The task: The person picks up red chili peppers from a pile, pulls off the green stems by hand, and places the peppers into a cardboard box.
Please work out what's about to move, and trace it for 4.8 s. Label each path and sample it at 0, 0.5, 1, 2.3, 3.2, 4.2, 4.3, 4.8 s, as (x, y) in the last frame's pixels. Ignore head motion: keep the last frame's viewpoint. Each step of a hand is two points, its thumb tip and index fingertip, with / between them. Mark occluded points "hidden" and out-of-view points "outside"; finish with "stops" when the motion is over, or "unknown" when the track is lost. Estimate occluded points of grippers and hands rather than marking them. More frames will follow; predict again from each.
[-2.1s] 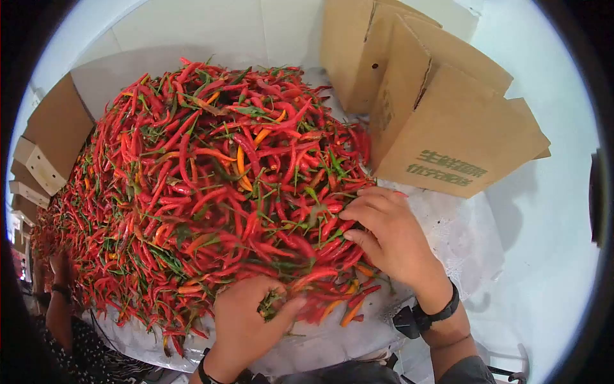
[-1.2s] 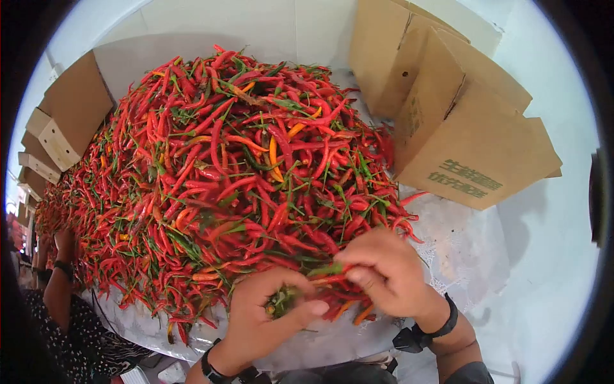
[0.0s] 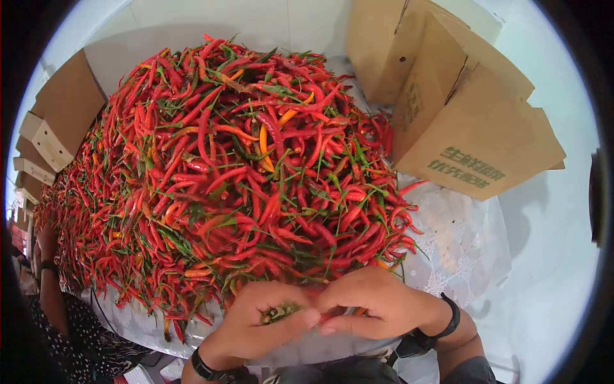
bunch of green chili stems: (279, 313) (259, 301) (261, 286) (262, 296) (282, 299) (239, 288) (241, 288) (268, 285)
handful of red chili peppers: (331, 313) (352, 290) (374, 264) (383, 230) (349, 288) (393, 253) (391, 248) (404, 243)
long red chili pepper: hidden hidden hidden hidden hidden (360, 261) (362, 259) (373, 238)
left hand: (309, 318)/(312, 320) (266, 286)/(285, 286) (295, 281)/(295, 271) (275, 283)/(287, 279) (313, 298)/(303, 288) (247, 266)/(263, 274) (248, 267)/(264, 275) (305, 288)/(305, 277)
right hand: (327, 330)/(321, 312) (355, 247)/(340, 238) (354, 257)/(331, 245) (357, 230)/(367, 215) (322, 304)/(327, 286) (372, 256)/(372, 240) (378, 251)/(374, 236) (373, 245)/(364, 232)

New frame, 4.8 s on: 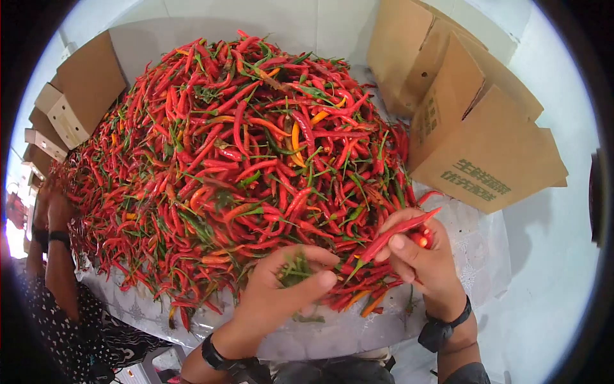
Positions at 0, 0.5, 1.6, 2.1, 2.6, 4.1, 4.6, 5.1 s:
bunch of green chili stems: (295, 272) (301, 279) (258, 266) (276, 269) (287, 271) (277, 276) (296, 291) (302, 300)
handful of red chili peppers: (422, 238) (388, 259) (446, 210) (366, 275) (385, 270) (409, 240) (391, 278) (381, 309)
long red chili pepper: (395, 232) (366, 241) hidden hidden hidden hidden hidden hidden
curved red chili pepper: hidden hidden hidden hidden hidden (382, 265) (351, 292) (353, 309)
left hand: (331, 275)/(329, 266) (336, 277)/(336, 277) (286, 254)/(289, 263) (303, 260)/(308, 250) (326, 271)/(314, 255) (315, 269)/(311, 262) (332, 285)/(325, 279) (335, 304)/(333, 309)
right hand: (396, 238)/(387, 227) (356, 271)/(355, 262) (437, 210)/(440, 201) (358, 279)/(361, 266) (360, 275)/(363, 255) (388, 238)/(370, 245) (358, 293)/(351, 285) (349, 322)/(352, 309)

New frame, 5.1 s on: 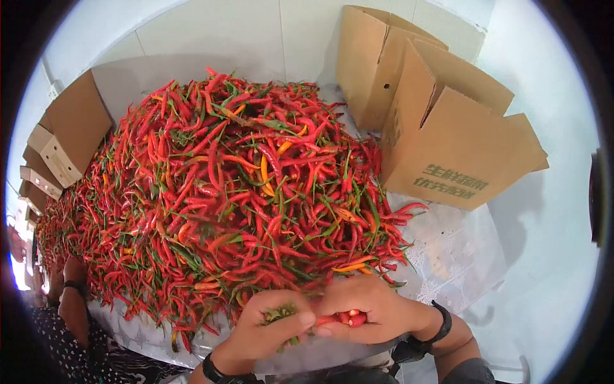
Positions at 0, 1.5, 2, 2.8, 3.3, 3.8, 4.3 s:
bunch of green chili stems: (279, 315) (272, 307) (274, 290) (284, 301) (267, 300) (266, 294) (273, 290)
handful of red chili peppers: hidden hidden (342, 255) (337, 281) (361, 250) (365, 251) (357, 278)
small red chili pepper: hidden hidden hidden hidden hidden (316, 230) (312, 271)
left hand: (309, 317)/(308, 321) (288, 287)/(295, 296) (293, 283)/(303, 282) (313, 300)/(312, 305) (275, 280)/(285, 277) (288, 284)/(291, 279) (303, 284)/(298, 276)
right hand: (323, 331)/(325, 320) (288, 234)/(275, 224) (328, 260)/(333, 253) (323, 294)/(326, 280) (338, 248)/(335, 244) (329, 253)/(332, 243) (317, 287)/(309, 282)

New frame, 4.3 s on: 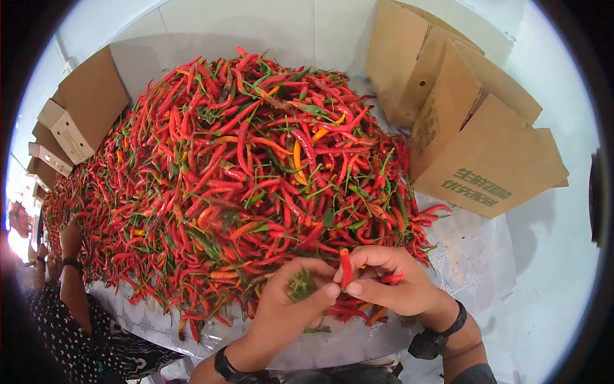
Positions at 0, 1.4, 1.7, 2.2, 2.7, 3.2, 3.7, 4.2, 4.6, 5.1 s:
bunch of green chili stems: (301, 286) (253, 275) (261, 255) (322, 315) (305, 313) (283, 311) (260, 274) (275, 281) (313, 303) (305, 308)
handful of red chili peppers: (391, 278) (368, 256) (385, 270) (384, 272) (375, 285) (377, 273) (385, 259) (371, 267) (375, 267) (373, 274)
red chili pepper: hidden hidden hidden hidden hidden hidden hidden (304, 275) (338, 274) (340, 287)
left hand: (335, 282)/(328, 272) (279, 261)/(280, 256) (263, 244)/(255, 229) (328, 300)/(330, 286) (333, 309)/(341, 290) (319, 320)/(317, 309) (268, 268)/(260, 258) (286, 275)/(275, 267) (337, 290)/(331, 282) (330, 293)/(331, 277)
right hand: (350, 286)/(341, 280) (369, 246)/(353, 257) (382, 243)/(366, 265) (351, 281)/(347, 266) (347, 302)/(353, 288) (362, 281)/(356, 284) (372, 241)/(369, 245) (340, 284)/(337, 278) (344, 274)/(337, 267) (348, 287)/(340, 285)

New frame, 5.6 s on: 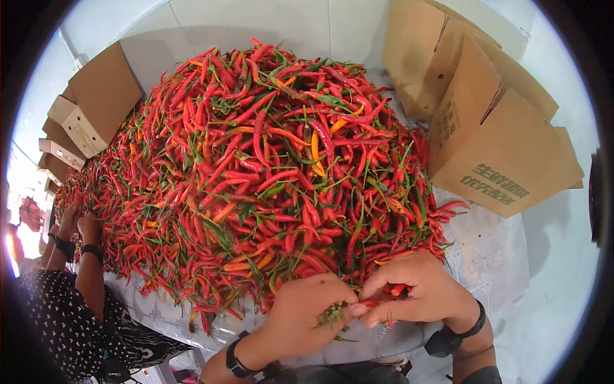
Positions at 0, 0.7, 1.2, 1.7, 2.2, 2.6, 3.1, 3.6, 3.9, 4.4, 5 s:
bunch of green chili stems: (332, 314) (311, 304) (305, 264) (314, 293) (278, 280) (286, 271) (320, 287) (308, 287) (276, 276) (273, 269) (311, 277)
handful of red chili peppers: (397, 290) (389, 288) (407, 255) (402, 262) (394, 279) (387, 291) (380, 297) (380, 291) (395, 276) (357, 304) (384, 272)
left hand: (363, 311)/(357, 304) (345, 316)/(342, 318) (310, 259)/(296, 251) (345, 289)/(342, 293) (282, 252)/(284, 264) (315, 265)/(310, 257) (348, 292)/(342, 278) (343, 288)/(338, 288) (278, 253)/(290, 252) (288, 259)/(294, 253) (343, 281)/(339, 271)
right hand: (368, 318)/(367, 300) (363, 308)/(354, 299) (402, 217)/(390, 228) (367, 288)/(360, 247) (365, 300)/(342, 291) (357, 293)/(358, 274) (352, 301)/(360, 285) (354, 306)/(356, 292) (372, 283)/(387, 279) (349, 309)/(352, 296) (362, 281)/(352, 281)

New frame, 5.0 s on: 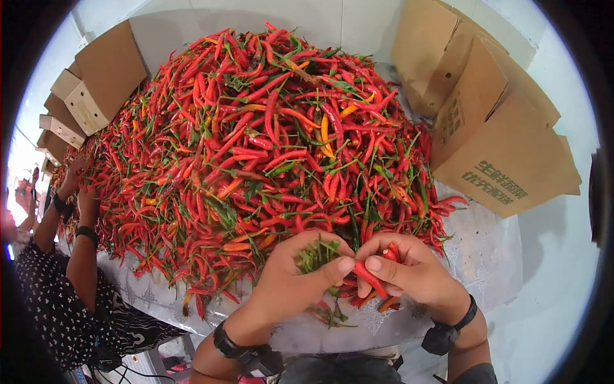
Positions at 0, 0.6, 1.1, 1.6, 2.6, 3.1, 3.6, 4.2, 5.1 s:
bunch of green chili stems: (318, 257) (312, 256) (243, 222) (261, 218) (327, 274) (326, 287) (237, 240) (250, 250) (283, 242)
handful of red chili peppers: (391, 254) (381, 273) (409, 242) (416, 253) (398, 267) (395, 280) (405, 248) (384, 253) (421, 238)
plump red chili pepper: (370, 278) (357, 277) hidden hidden hidden hidden hidden hidden hidden
left hand: (350, 261)/(346, 252) (340, 256)/(340, 258) (260, 212)/(257, 195) (264, 221)/(261, 197) (351, 270)/(347, 256) (357, 295)/(355, 287) (248, 223)/(256, 219) (289, 228)/(291, 233) (308, 227)/(295, 214)
right hand: (370, 262)/(358, 263) (355, 286)/(352, 277) (405, 223)/(403, 228) (422, 200)/(416, 215) (369, 278)/(374, 260) (364, 304)/(364, 288) (384, 263)/(378, 253) (360, 257)/(366, 243) (404, 237)/(407, 224)

